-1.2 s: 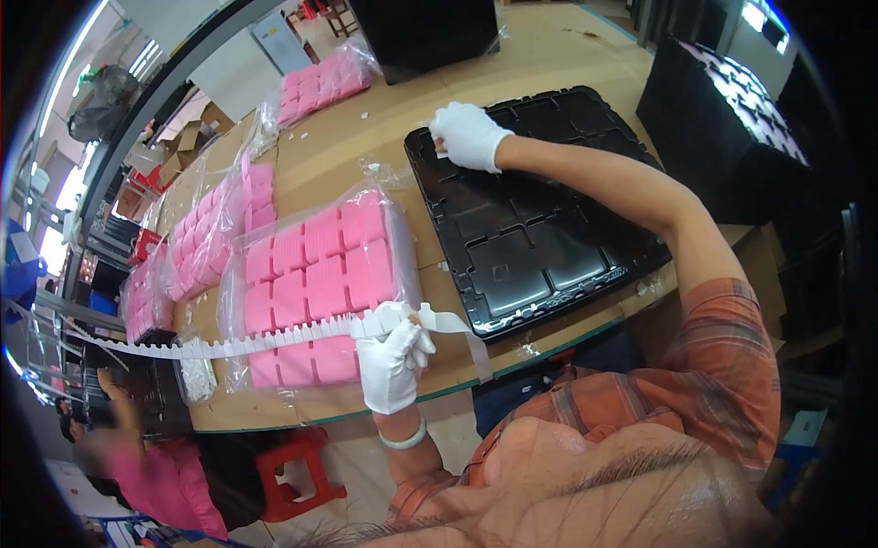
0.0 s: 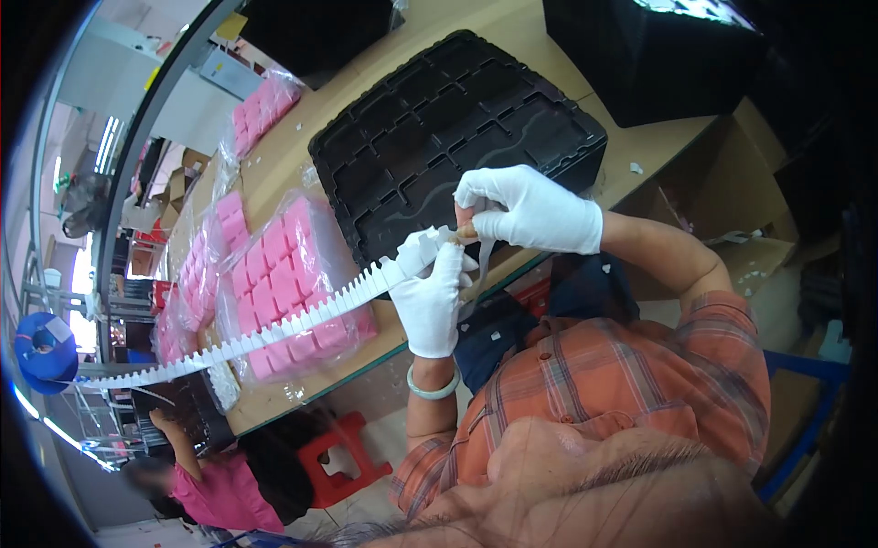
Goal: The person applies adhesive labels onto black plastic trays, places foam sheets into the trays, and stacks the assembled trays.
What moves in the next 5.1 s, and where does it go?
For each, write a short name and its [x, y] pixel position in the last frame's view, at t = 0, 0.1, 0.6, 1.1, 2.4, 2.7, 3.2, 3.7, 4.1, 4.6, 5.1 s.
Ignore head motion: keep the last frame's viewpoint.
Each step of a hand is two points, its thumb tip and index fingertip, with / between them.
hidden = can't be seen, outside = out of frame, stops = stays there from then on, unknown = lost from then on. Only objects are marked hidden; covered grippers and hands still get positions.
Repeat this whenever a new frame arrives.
long white label strip: [281, 329] [283, 332] [318, 288] [314, 271] [284, 318] [265, 299] [257, 329] [261, 341] [251, 352] [194, 394] [152, 410]
small white adhesive label: hidden [471, 236] [546, 120] [545, 118] hidden hidden hidden hidden hidden hidden hidden
small white adhesive label: hidden hidden hidden hidden [468, 239] [466, 137] [461, 51] [462, 58] [463, 59] hidden hidden
left hand: [447, 240]/[448, 238] [441, 249]/[443, 250] [492, 236]/[494, 234] [470, 247]/[468, 244] [445, 248]/[446, 246] [457, 267]/[456, 272] [377, 249]/[378, 247] [360, 262]/[360, 258] [343, 286]/[342, 282] [284, 411]/[286, 412] [475, 340]/[483, 341]
right hand: [472, 228]/[465, 218] [486, 228]/[484, 221] [551, 112]/[556, 109] [549, 101]/[549, 103] [479, 226]/[473, 224] [493, 286]/[489, 285] [468, 52]/[466, 46] [462, 49]/[465, 48] [462, 57]/[469, 50] [550, 56]/[555, 57] [651, 116]/[644, 121]

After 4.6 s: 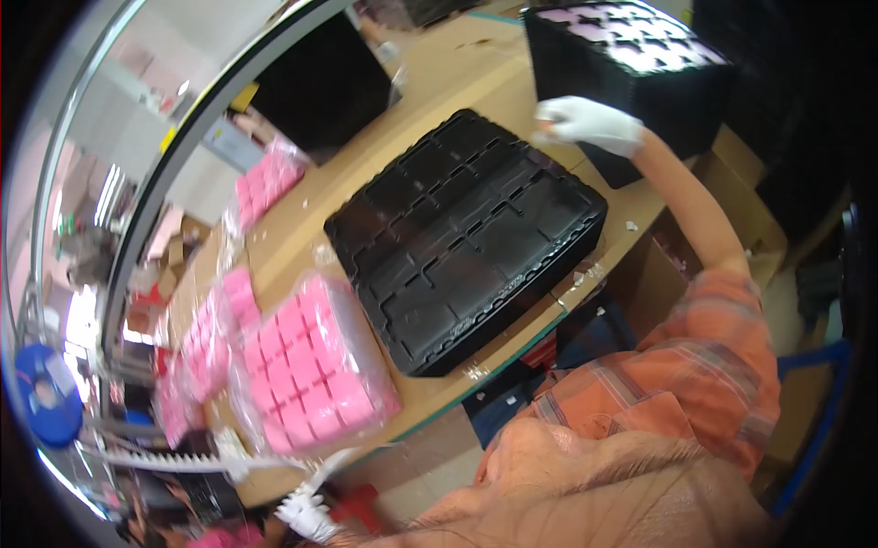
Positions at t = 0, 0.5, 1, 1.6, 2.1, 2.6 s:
long white label strip: [206, 464] [167, 478] stops
left hand: [304, 485]/[305, 486] [515, 406]/[520, 406] [633, 313]/[625, 327] [293, 360]/[294, 355] [312, 304]/[308, 305] [278, 317]/[275, 316]
right hand: [552, 136]/[556, 137] [646, 184]/[640, 191] [643, 161]/[575, 141] [644, 138]/[631, 146] [498, 172]/[495, 195] [330, 279]/[335, 292]

